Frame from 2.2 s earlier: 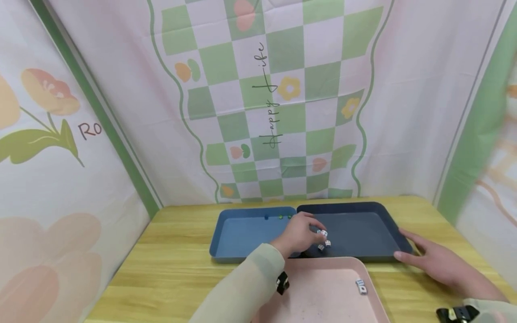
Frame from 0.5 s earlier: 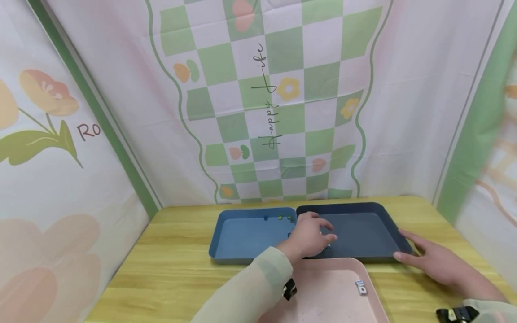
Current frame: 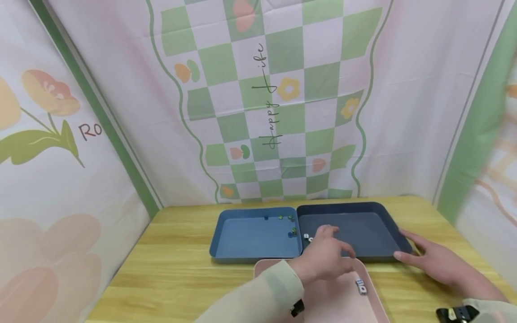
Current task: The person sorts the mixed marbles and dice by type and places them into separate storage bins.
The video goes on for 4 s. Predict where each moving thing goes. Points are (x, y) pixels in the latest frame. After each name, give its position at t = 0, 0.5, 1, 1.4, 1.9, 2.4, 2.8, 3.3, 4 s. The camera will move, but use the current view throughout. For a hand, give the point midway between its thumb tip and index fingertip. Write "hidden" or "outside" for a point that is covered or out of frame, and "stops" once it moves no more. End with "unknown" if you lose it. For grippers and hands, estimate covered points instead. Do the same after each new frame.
white die: (359, 283) (359, 283) (355, 282) (351, 282) (346, 282) (351, 277) (342, 247) (321, 228) (321, 239)
left hand: (366, 262) (370, 282) (366, 282) (365, 278) (361, 287) (365, 279) (355, 250) (335, 229) (327, 223)

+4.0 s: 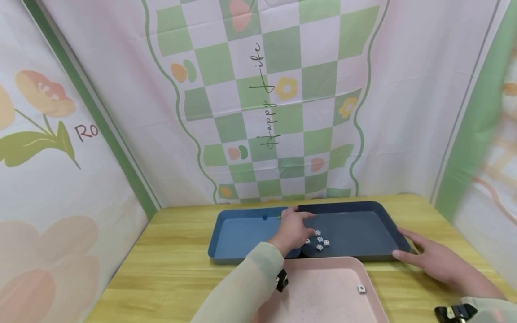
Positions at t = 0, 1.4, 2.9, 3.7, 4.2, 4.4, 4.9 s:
white die: (361, 289) (361, 289) (364, 291) (361, 293) (363, 290) (365, 271) (323, 222)
left hand: (326, 223) (354, 247) (377, 295) (374, 296) (376, 291) (375, 273) (337, 223)

